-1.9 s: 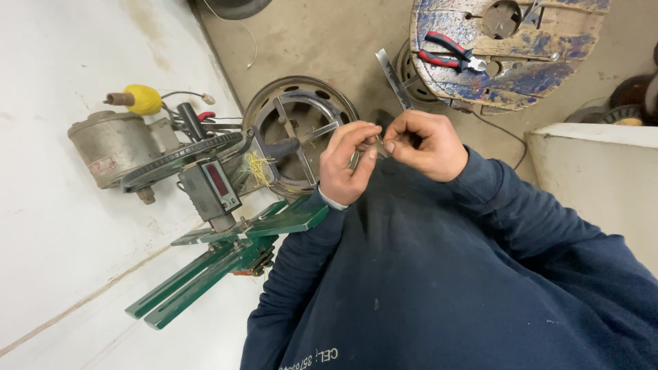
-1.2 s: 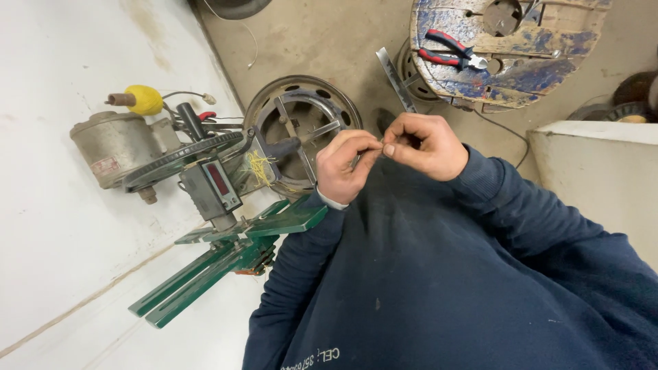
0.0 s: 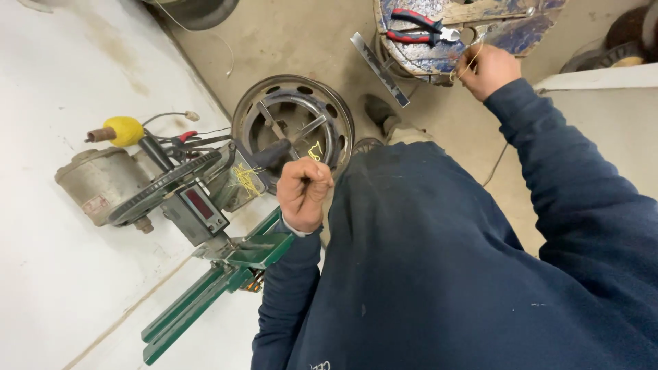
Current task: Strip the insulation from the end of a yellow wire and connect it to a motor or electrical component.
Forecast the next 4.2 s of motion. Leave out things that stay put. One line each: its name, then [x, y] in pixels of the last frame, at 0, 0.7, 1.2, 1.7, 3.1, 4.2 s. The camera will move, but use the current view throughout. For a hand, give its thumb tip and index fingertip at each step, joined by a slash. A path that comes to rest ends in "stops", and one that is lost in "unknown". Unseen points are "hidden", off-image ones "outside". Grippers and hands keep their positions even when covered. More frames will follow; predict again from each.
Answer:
short yellow wire: [315, 152] hidden hidden [329, 167] hidden outside
small bunch of yellow wire pieces: [469, 60] [453, 68] [453, 68] [453, 68] hidden hidden
left hand: [327, 180]/[318, 175] [340, 176]/[335, 174] [346, 183]/[341, 178] [306, 177]/[300, 176] [204, 233]/[190, 227] outside
right hand: [460, 64]/[469, 65] [466, 50]/[464, 46] [385, 115]/[374, 94] [357, 161]/[357, 160] [225, 248]/[228, 229] [216, 352]/[207, 356]

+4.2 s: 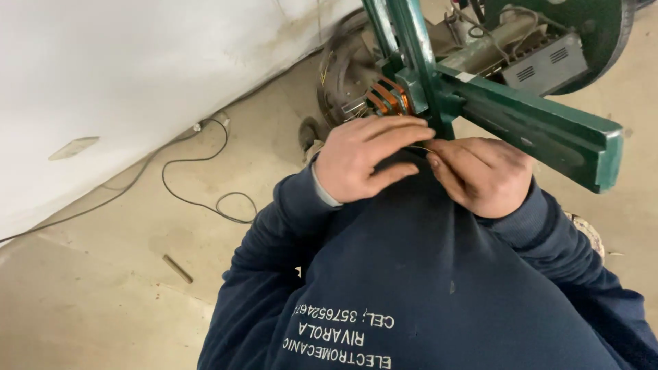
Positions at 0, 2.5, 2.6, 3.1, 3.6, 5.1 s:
short yellow wire: [419, 148] [408, 113] [408, 112] [403, 114] stops
thin copper wire strand: hidden hidden [458, 234] [457, 134] [451, 127] [444, 133]
left hand: [413, 157]/[421, 129] [396, 122]/[393, 117] stops
right hand: [436, 152]/[436, 141] outside [637, 296]/[645, 298] [512, 181]/[522, 179] [506, 162]/[509, 162] [481, 153]/[476, 150]

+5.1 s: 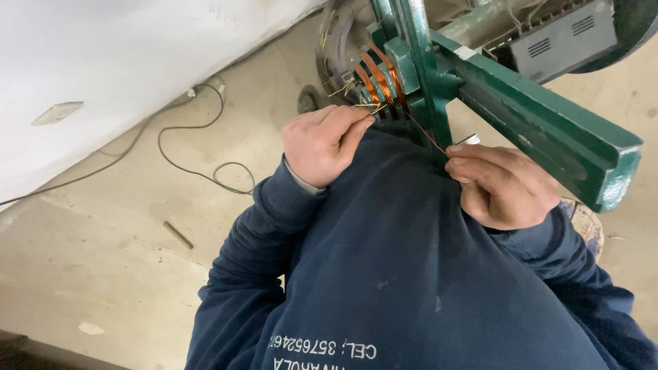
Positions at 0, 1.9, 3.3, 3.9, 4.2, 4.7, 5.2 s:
short yellow wire: [377, 109] [389, 107] [423, 108] [430, 122] [427, 126] [427, 114] [426, 107]
left hand: [371, 119]/[366, 116] [380, 119]/[383, 111] [395, 152]/[393, 147] [414, 151]/[430, 136] [412, 148]/[427, 140] [416, 135]/[423, 129] [418, 130]/[429, 130]

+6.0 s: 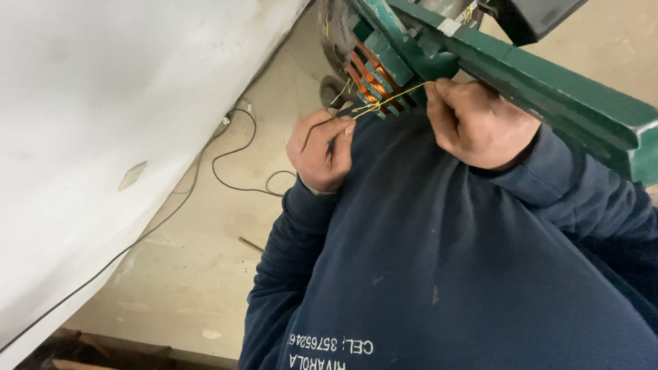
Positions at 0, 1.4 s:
short yellow wire: [382, 104] [391, 125]
left hand: [350, 122]/[344, 122] [381, 146]/[390, 137]
right hand: [433, 93]/[442, 90] [412, 137]/[404, 117]

